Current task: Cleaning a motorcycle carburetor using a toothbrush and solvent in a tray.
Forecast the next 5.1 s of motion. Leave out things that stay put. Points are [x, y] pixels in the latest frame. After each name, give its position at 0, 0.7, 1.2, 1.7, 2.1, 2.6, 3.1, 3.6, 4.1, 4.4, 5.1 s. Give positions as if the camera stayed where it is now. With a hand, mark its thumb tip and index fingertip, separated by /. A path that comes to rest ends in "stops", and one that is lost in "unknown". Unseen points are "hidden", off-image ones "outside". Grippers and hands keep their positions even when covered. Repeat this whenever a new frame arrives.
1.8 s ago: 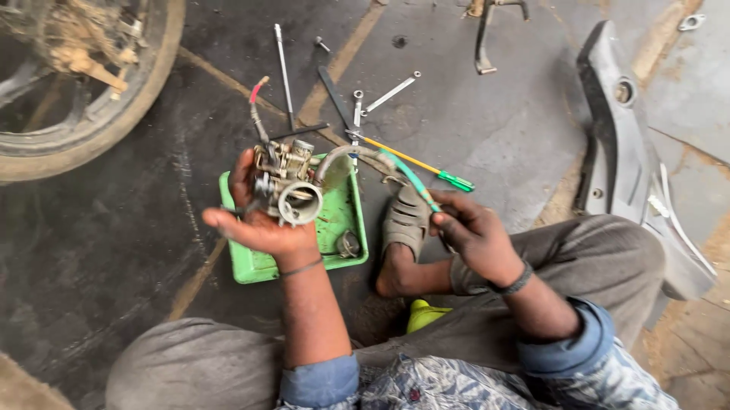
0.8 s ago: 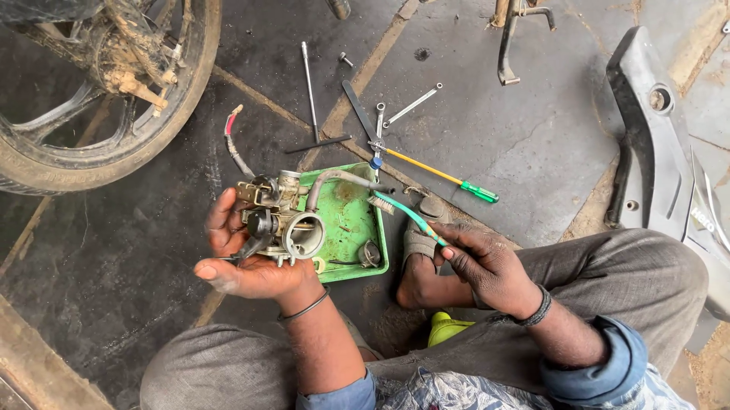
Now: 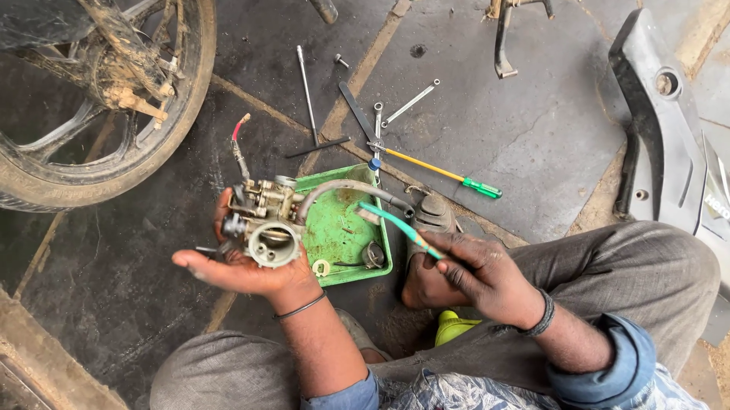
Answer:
metal carburetor with hoses: [266, 219] [274, 212] [311, 189] [336, 202] [344, 204] [391, 208] [374, 200] [345, 208] [324, 200] [351, 205] [337, 210]
green toothbrush: [408, 232] [397, 243] [383, 240] [373, 257] [375, 251] [410, 250] [426, 219] [374, 252] [361, 244] [378, 248] [373, 257]
left hand: [174, 263]/[227, 195] [184, 250]/[234, 192] [227, 212]/[273, 179] [264, 229]/[312, 191] [286, 231]/[324, 201] [344, 218]/[366, 202] [351, 214]/[369, 192] [312, 223]/[339, 200] [286, 213]/[314, 194] [319, 216]/[342, 199] [300, 213]/[323, 202]
right hand: [438, 267]/[422, 232] [434, 276]/[416, 241] [431, 288]/[408, 250] [393, 288]/[371, 255] [389, 271]/[373, 247] [421, 267]/[407, 243] [446, 238]/[435, 220] [392, 273]/[375, 246] [394, 274]/[376, 251] [393, 262]/[378, 239] [402, 289]/[388, 266]

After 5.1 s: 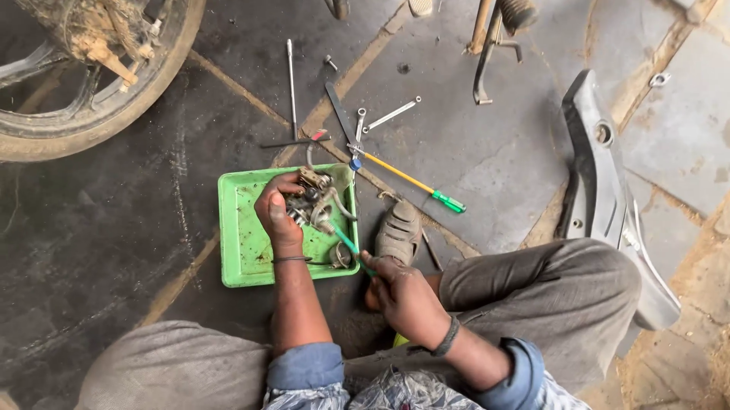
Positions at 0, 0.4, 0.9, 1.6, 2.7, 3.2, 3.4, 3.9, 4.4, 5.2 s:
metal carburetor with hoses: [313, 199] [321, 200] [325, 195] [340, 198] [304, 193] [295, 195] [296, 193] [287, 192] [302, 192] [301, 197]
green toothbrush: [350, 246] [344, 243] [348, 238] [359, 243] [333, 241] [328, 243] [328, 241] [324, 251] [324, 245] [325, 243]
left hand: [277, 196]/[296, 191] [281, 199]/[305, 192] [291, 200]/[313, 190] [301, 200]/[322, 191] [262, 205]/[289, 188] [249, 210]/[282, 192] [242, 209]/[278, 193] [219, 207]/[259, 179] [243, 210]/[281, 192] [250, 209]/[285, 193]
right hand: [376, 278]/[364, 256] [357, 259]/[346, 237] [364, 261]/[352, 236] [374, 270]/[361, 241] [356, 299]/[341, 252] [355, 300]/[338, 254] [353, 304]/[337, 258] [360, 304]/[336, 266] [340, 291]/[331, 265] [351, 280]/[336, 251]

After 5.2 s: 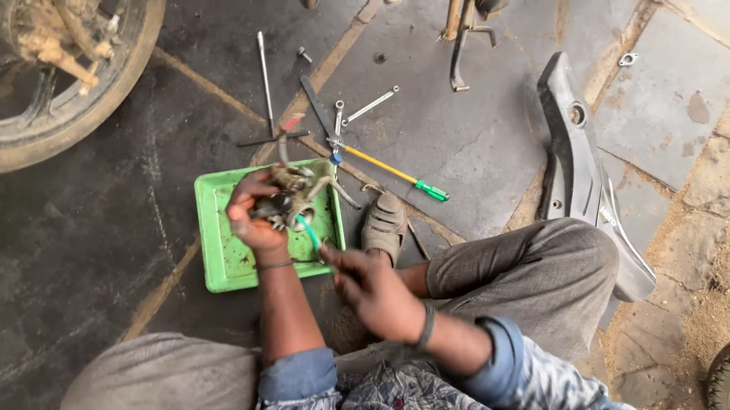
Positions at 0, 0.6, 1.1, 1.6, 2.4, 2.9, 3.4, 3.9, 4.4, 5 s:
metal carburetor with hoses: [289, 196] [285, 194] [266, 196] [260, 196] [185, 195] [218, 190] [227, 186] [208, 211] [256, 216] [321, 185]
green toothbrush: [315, 241] [317, 244] [329, 265] [358, 242] [343, 244] [336, 239] [330, 239] [328, 230] [367, 176] [391, 171]
left hand: [235, 210]/[271, 192] [229, 209]/[263, 193] [192, 214]/[238, 183] [175, 220]/[230, 192] [92, 228]/[155, 182] [163, 195]/[194, 174] [167, 194]/[205, 173] [130, 226]/[172, 195] [188, 181]/[239, 186] [245, 167]/[293, 144]
right hand: [342, 278]/[326, 249] [342, 287]/[325, 261] [368, 306]/[347, 281] [388, 283]/[375, 251] [358, 264]/[354, 246] [348, 253]/[348, 245] [340, 255]/[339, 243] [338, 244]/[335, 226] [349, 214]/[346, 185] [354, 204]/[356, 181]

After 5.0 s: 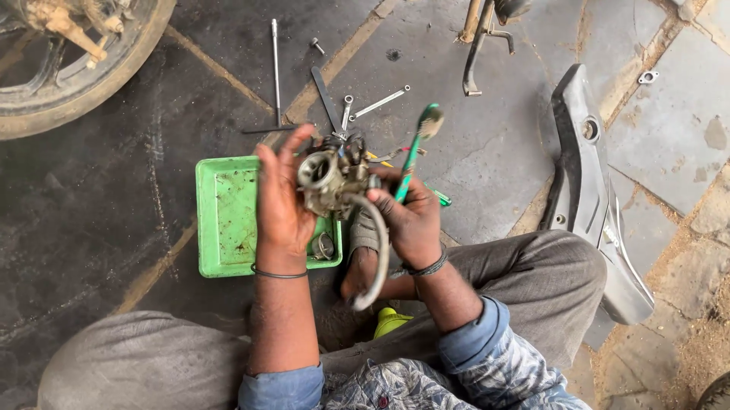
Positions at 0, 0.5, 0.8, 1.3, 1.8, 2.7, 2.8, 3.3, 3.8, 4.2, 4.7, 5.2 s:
metal carburetor with hoses: [336, 177] [315, 176] [265, 188] [258, 213] [269, 211] [261, 205] [265, 203] [260, 204] [263, 200] [281, 206] [296, 198] [275, 192]
green toothbrush: [409, 166] [416, 173] [331, 262] [323, 291] [324, 269] [317, 280] [319, 271] [308, 275] [314, 248] [320, 241] [334, 217] [330, 215]
left hand: [262, 152]/[311, 132] [278, 177]/[274, 148] [216, 205]/[208, 182] [201, 230]/[135, 179] [208, 213]/[180, 167] [198, 202]/[191, 165] [198, 199]/[188, 162] [192, 202]/[183, 164] [196, 211]/[181, 181] [237, 217]/[212, 184] [252, 189]/[246, 156] [220, 164]/[220, 142]
right hand: [369, 198]/[373, 175] [405, 208]/[405, 168] [354, 301]/[350, 249] [339, 308]/[312, 281] [341, 304]/[322, 275] [342, 304]/[323, 278] [341, 305]/[324, 280] [325, 300]/[322, 264] [329, 289]/[328, 251] [346, 274]/[333, 244] [356, 234]/[343, 219] [357, 221]/[347, 206]

